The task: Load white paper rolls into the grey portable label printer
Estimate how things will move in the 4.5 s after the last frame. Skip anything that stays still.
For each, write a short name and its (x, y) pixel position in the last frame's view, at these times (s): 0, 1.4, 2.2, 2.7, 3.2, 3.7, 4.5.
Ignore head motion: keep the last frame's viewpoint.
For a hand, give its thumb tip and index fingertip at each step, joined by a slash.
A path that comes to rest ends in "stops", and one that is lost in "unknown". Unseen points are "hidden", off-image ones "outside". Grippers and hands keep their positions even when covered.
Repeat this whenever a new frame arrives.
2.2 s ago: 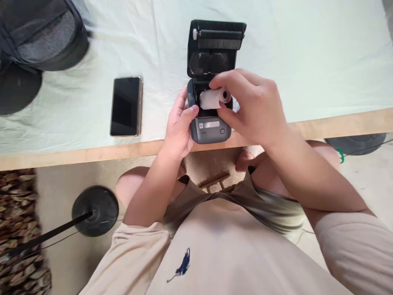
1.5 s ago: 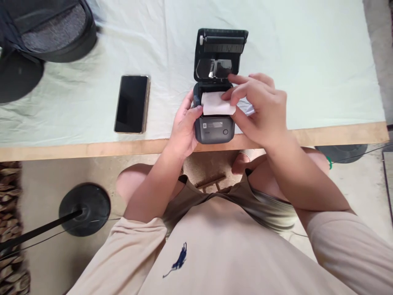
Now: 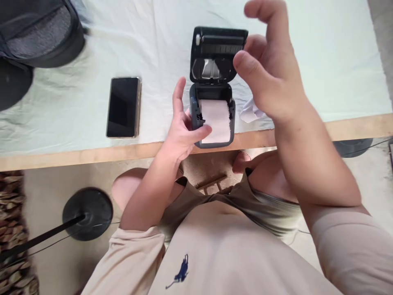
grey portable label printer: (212, 116) (212, 117) (205, 107) (206, 109) (213, 106) (212, 114) (207, 110)
white paper roll with narrow core: (215, 113) (215, 135) (206, 124) (205, 120) (214, 104) (212, 107) (326, 41)
left hand: (214, 125)/(184, 80) (184, 100)/(192, 84) (175, 89)/(199, 82) (160, 94)/(206, 91) (196, 95)/(212, 92) (199, 96)/(208, 96) (187, 88)/(205, 93)
right hand: (231, 66)/(233, 25) (215, 116)/(209, 83) (217, 87)/(218, 78) (218, 112)/(213, 89) (230, 79)/(241, 57) (224, 105)/(212, 100) (288, 54)/(310, 37)

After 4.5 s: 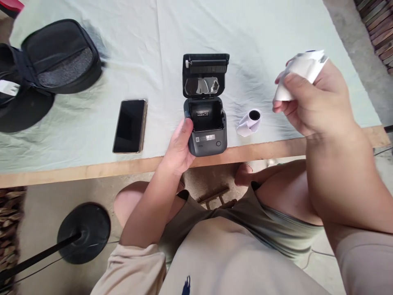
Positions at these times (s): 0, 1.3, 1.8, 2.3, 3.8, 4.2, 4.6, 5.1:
grey portable label printer: (206, 127) (208, 127) (205, 128) (208, 128) (208, 126) (213, 133) (209, 132) (209, 127)
white paper roll with narrow core: (300, 74) hidden (282, 104) stops
white paper roll with wide black core: (249, 123) (246, 104) (206, 124) (210, 128) (209, 126) (216, 127) (227, 120) (257, 108)
left hand: (188, 109)/(204, 113) (194, 110)/(206, 111) (195, 114)/(205, 117) (212, 140)/(201, 120) (182, 111)/(197, 120) (202, 122)/(208, 119) (197, 118)/(202, 117) (193, 113)/(202, 118)
right hand: (272, 82)/(291, 67) (238, 114)/(245, 74) (214, 133)/(210, 133) (225, 101)/(231, 65) (223, 110)/(233, 97) (223, 128)/(216, 117) (234, 129)/(224, 104) (238, 124)/(245, 108)

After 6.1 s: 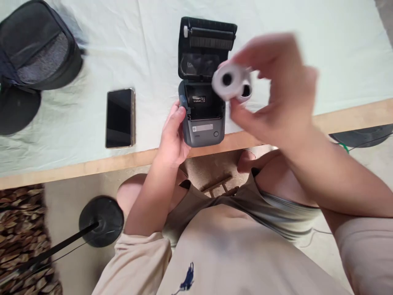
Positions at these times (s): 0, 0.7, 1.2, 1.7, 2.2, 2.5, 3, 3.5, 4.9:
white paper roll with narrow core: hidden (211, 100) (197, 109) (204, 113) (206, 134) (205, 133) (204, 107) (209, 114) (282, 75)
left hand: (183, 101)/(192, 102) (186, 103)/(193, 102) (196, 109)/(192, 104) (205, 129)/(193, 107) (172, 107)/(188, 105) (178, 107)/(184, 106) (159, 97)/(192, 101) (194, 116)/(195, 103) (182, 107)/(190, 102)

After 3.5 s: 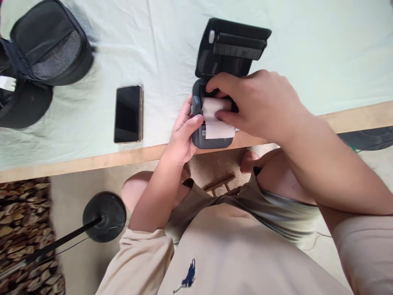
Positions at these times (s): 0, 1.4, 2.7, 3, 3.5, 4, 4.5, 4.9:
grey portable label printer: (213, 116) (208, 110) (205, 110) (208, 110) (208, 110) (209, 110) (207, 111) (213, 115)
white paper roll with narrow core: (216, 110) (294, 69) stops
white paper roll with wide black core: hidden (251, 88) (208, 107) (210, 110) (212, 129) (212, 128) (208, 104) (216, 109)
left hand: (202, 110)/(202, 98) (190, 102)/(198, 98) (208, 116)/(197, 99) (212, 124)/(198, 98) (183, 101)/(195, 97) (184, 105)/(191, 108) (169, 99)/(201, 98) (200, 106)/(205, 102)
right hand: (226, 110)/(210, 93) (234, 97)/(246, 60) (225, 98)/(215, 104) (238, 58)/outside (204, 116)/(202, 79) (213, 121)/(204, 77) (244, 60)/(250, 53) (223, 112)/(207, 96)

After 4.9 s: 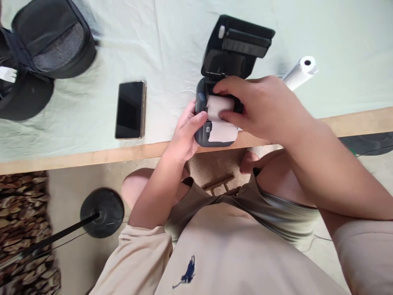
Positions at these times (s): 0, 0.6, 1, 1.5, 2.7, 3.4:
grey portable label printer: (217, 114) (210, 107) stops
white paper roll with narrow core: (300, 74) (300, 74) (300, 74) (315, 48) (215, 107) (217, 124)
white paper roll with wide black core: (220, 108) (270, 71) (252, 93) (252, 93) (252, 93) hidden
left hand: (204, 104)/(209, 100) (189, 92)/(201, 97) (193, 95)/(203, 96) (197, 93)/(204, 95) (217, 125)/(204, 99) (186, 102)/(193, 97)
right hand: (227, 111)/(211, 95) (249, 87)/(255, 69) (256, 93)/(267, 64) (297, 65)/(346, 1) unknown

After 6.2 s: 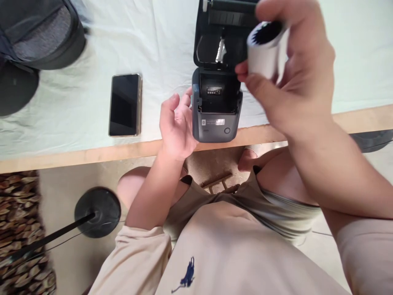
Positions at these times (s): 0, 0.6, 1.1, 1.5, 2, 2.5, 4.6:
white paper roll with wide black core: (266, 52) (213, 99) (215, 107) (216, 124) (212, 126) (214, 99) (267, 82)
left hand: (176, 88)/(201, 90) (200, 97)/(204, 93) (218, 121)/(203, 93) (210, 111)/(202, 90) (189, 97)/(192, 100) (171, 85)/(207, 94) (200, 94)/(206, 92)
right hand: (245, 83)/(246, 12) (226, 88)/(224, 100) unknown

